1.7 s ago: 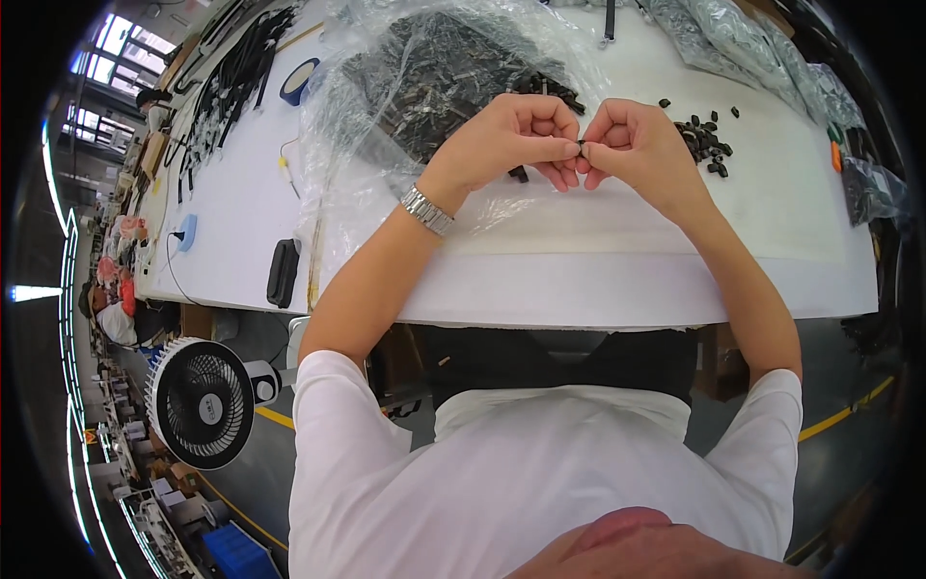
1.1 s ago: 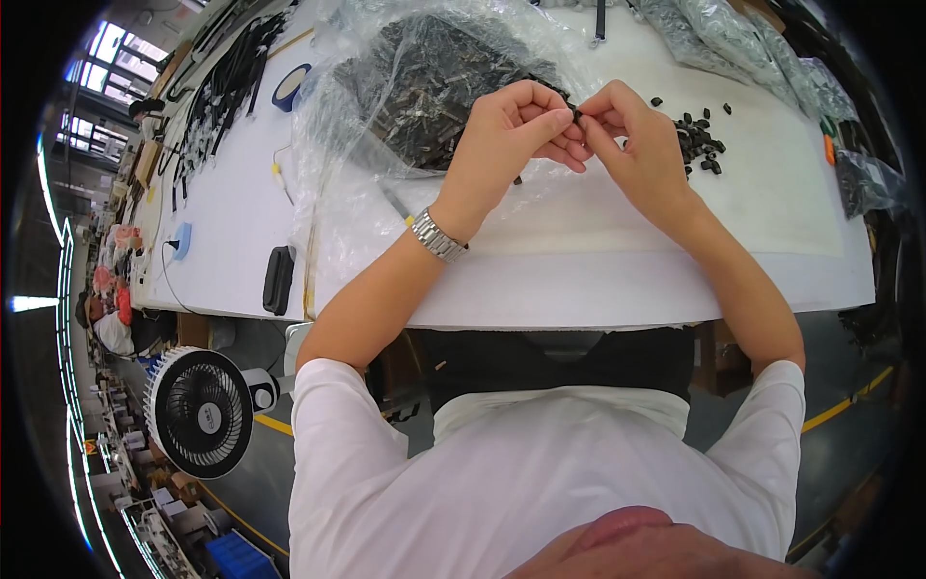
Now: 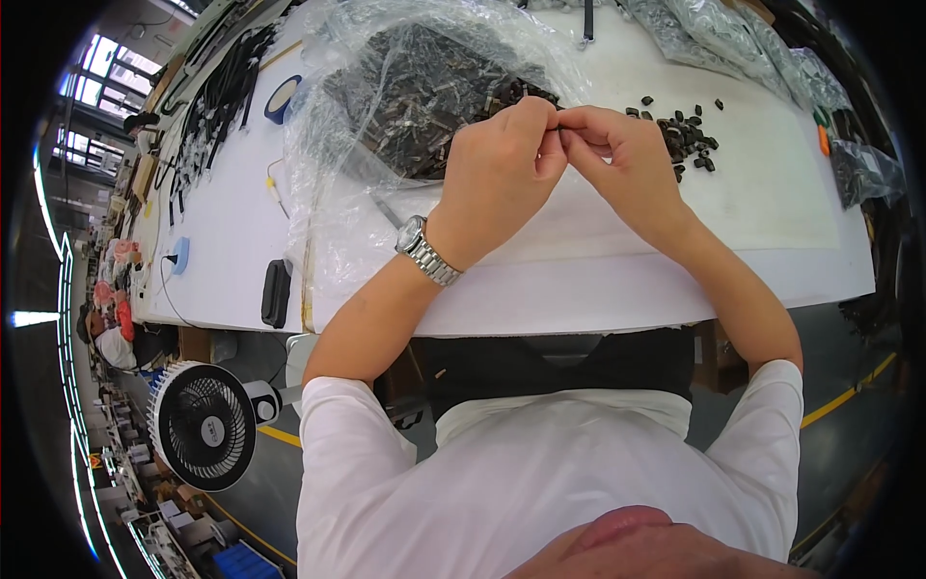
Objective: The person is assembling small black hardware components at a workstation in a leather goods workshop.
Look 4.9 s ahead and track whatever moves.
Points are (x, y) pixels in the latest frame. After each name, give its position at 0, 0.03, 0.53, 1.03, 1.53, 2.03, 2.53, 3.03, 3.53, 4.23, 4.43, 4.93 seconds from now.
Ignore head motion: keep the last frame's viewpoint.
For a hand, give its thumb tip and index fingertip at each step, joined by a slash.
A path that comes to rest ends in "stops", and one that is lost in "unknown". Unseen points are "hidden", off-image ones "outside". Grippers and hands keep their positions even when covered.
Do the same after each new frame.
left hand: (550, 128)/(550, 121) (550, 128)/(550, 122) (553, 128)/(553, 121) (542, 132)/(547, 127) (552, 130)/(551, 132) (547, 121)/(548, 121) (550, 119)/(549, 121) (549, 115)/(554, 115) (547, 121)/(556, 123) (549, 117)/(555, 125) (555, 119)/(560, 126) (530, 141)/(534, 128)
right hand: (572, 132)/(557, 116) (571, 134)/(556, 119) (571, 133)/(564, 125) (566, 139)/(552, 134) (568, 136)/(568, 134) (569, 124)/(557, 131) (567, 122)/(555, 123) (573, 116)/(553, 124) (568, 131)/(560, 141) (564, 127)/(558, 136) (568, 130)/(568, 142) (646, 107)/(659, 110)

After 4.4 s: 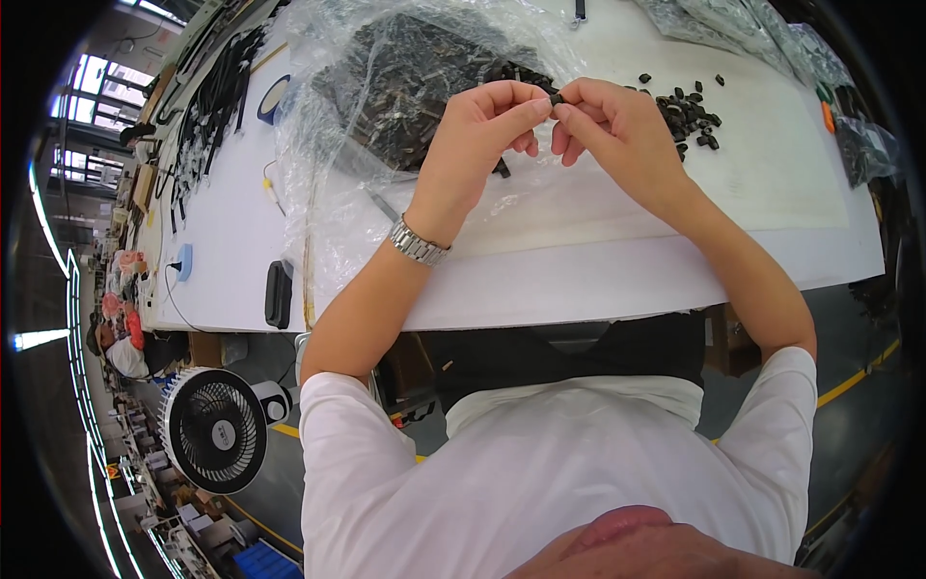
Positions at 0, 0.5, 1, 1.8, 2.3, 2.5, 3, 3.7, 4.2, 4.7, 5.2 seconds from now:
left hand: (546, 99)/(553, 106) (524, 124)/(527, 110) (534, 130)/(529, 129) (545, 101)/(549, 103) (538, 95)/(541, 87) (534, 91)/(542, 84) (546, 104)/(557, 89) (543, 113)/(560, 91) (553, 114)/(562, 103) (554, 109)/(550, 95) (544, 114)/(552, 90)
right hand: (561, 110)/(562, 123) (642, 82)/(656, 85) (583, 130)/(587, 128) (566, 95)/(548, 90) (568, 93)/(558, 101) (570, 100)/(552, 115) (571, 110)/(557, 118) (570, 110)/(562, 124) (569, 112)/(575, 127) (580, 102)/(580, 112) (558, 103)/(551, 111)

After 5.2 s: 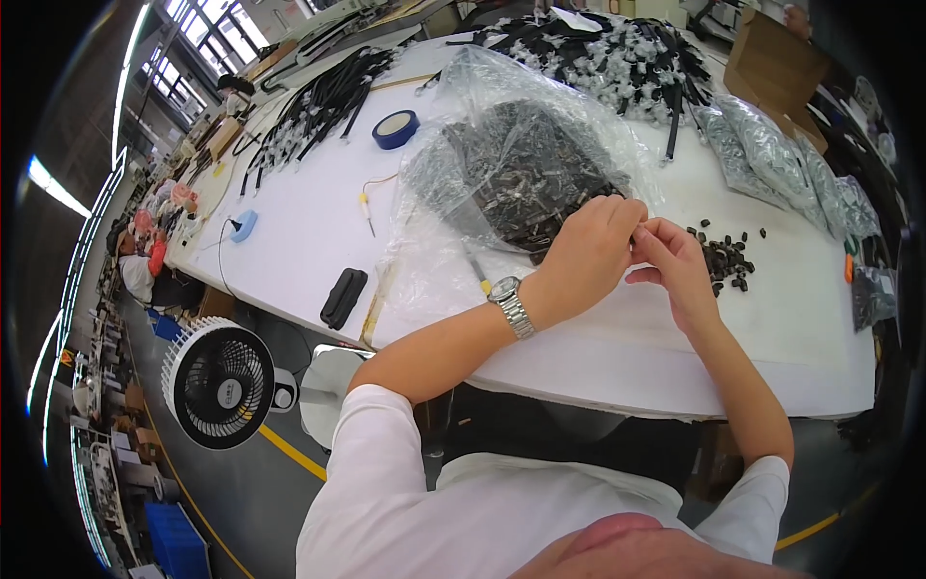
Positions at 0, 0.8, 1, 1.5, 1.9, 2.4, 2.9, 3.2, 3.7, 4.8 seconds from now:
small black leather loop: (632, 239) (628, 241) (636, 242) (637, 245) (628, 259) (640, 227) (639, 229) (629, 222) stops
left hand: (626, 233)/(640, 216) (623, 241)/(624, 229) (630, 244)/(625, 241) (635, 240)/(630, 241) (630, 260)/(624, 257) (635, 231)/(632, 231) (636, 232)/(641, 230) (625, 227)/(624, 224) stops
right hand: (639, 228)/(631, 232) (636, 239)/(631, 241) (644, 241)/(639, 243) (646, 244)/(647, 244) (637, 259)/(639, 258) (645, 231)/(651, 228) (650, 235)/(644, 229) (636, 232)/(633, 219) (637, 237)/(631, 230) (632, 241)/(637, 236)

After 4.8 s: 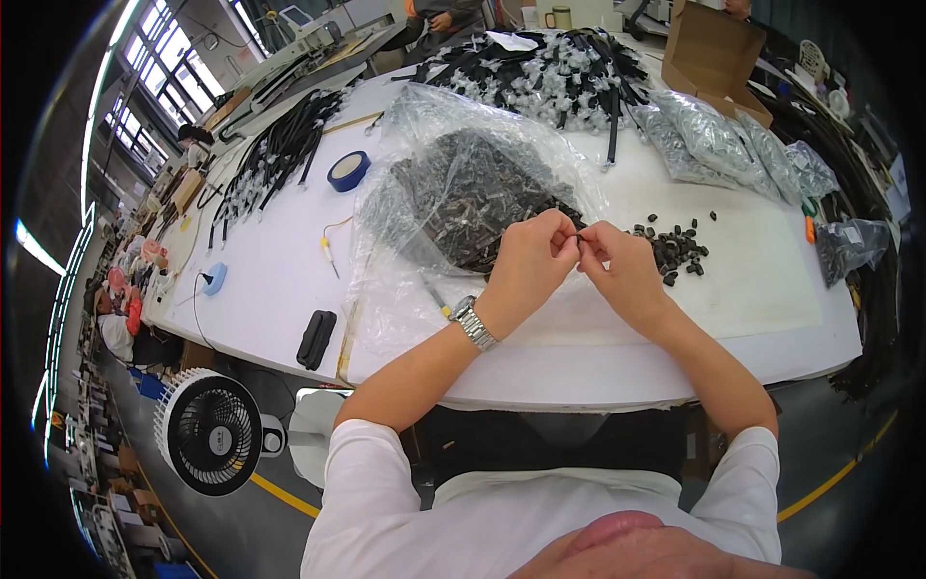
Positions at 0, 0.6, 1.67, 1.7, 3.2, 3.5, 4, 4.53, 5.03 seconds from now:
right hand: (582, 249)/(586, 244) (586, 236)/(580, 235) (586, 235)/(580, 237) (586, 237)/(579, 241) (588, 226)/(577, 235) (584, 233)/(574, 244) (580, 233)/(575, 240) (580, 235)/(572, 252) (577, 245)/(570, 257)

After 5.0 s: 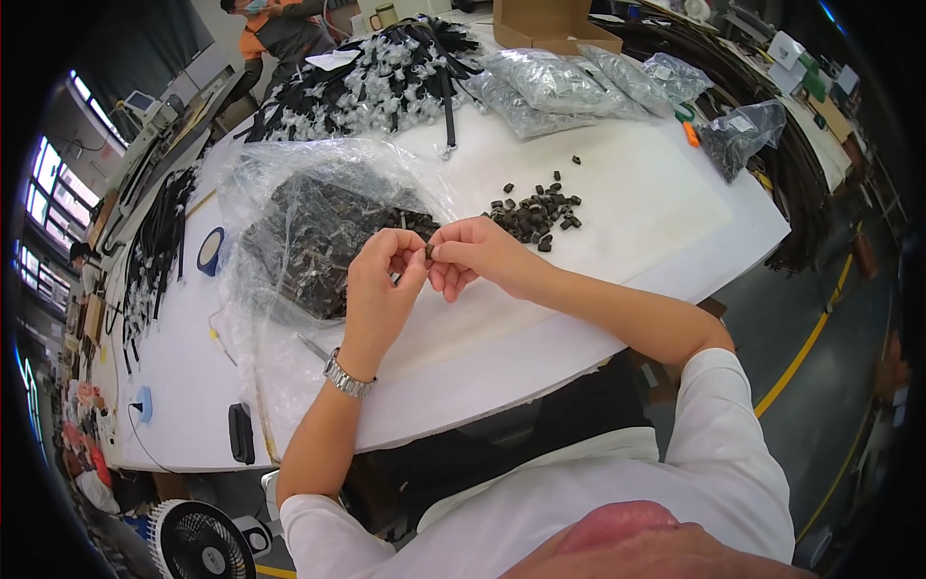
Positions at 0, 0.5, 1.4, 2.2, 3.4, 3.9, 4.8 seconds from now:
left hand: (421, 253)/(419, 250) (425, 252)/(428, 251) (436, 244)/(437, 247) (414, 243)/(419, 245) (405, 266)/(407, 255) (399, 267)/(399, 262) (413, 248)/(416, 237)
right hand: (432, 251)/(430, 265) (439, 249)/(434, 268) (447, 242)/(442, 260) (433, 256)/(440, 254) (457, 249)/(455, 243) (455, 282)/(445, 272) (429, 243)/(429, 269)

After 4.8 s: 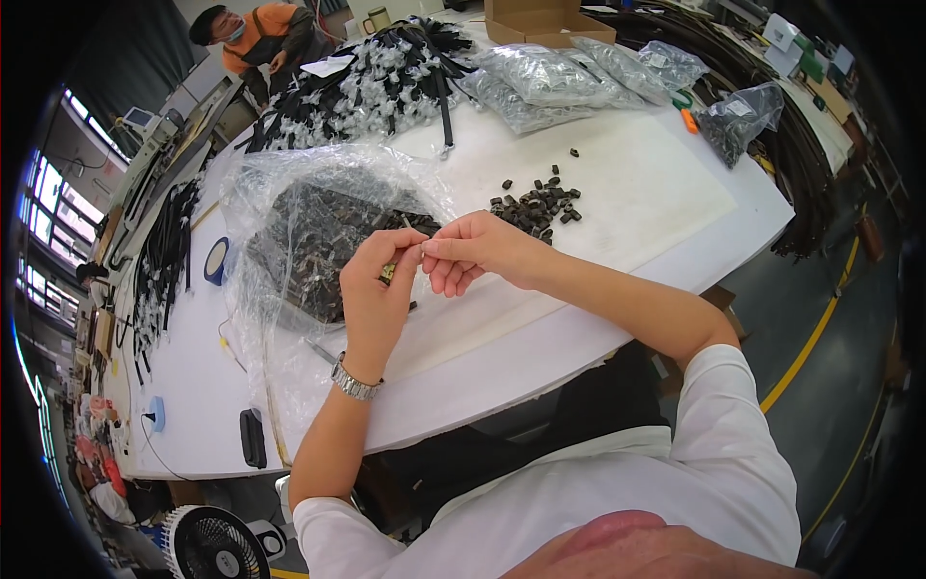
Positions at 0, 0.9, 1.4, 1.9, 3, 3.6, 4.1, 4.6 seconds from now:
left hand: (414, 249)/(416, 238) (420, 253)/(426, 244) (415, 253)/(422, 235) (422, 247)/(428, 227) (431, 256)/(435, 243) (422, 260)/(425, 247) (422, 261)/(421, 243) (414, 252)/(416, 239)
right hand: (429, 243)/(431, 269) (429, 251)/(433, 268) (426, 241)/(429, 266) (439, 234)/(435, 258) (440, 244)/(446, 263) (435, 253)/(443, 249) (431, 260)/(440, 256) (425, 252)/(425, 251)

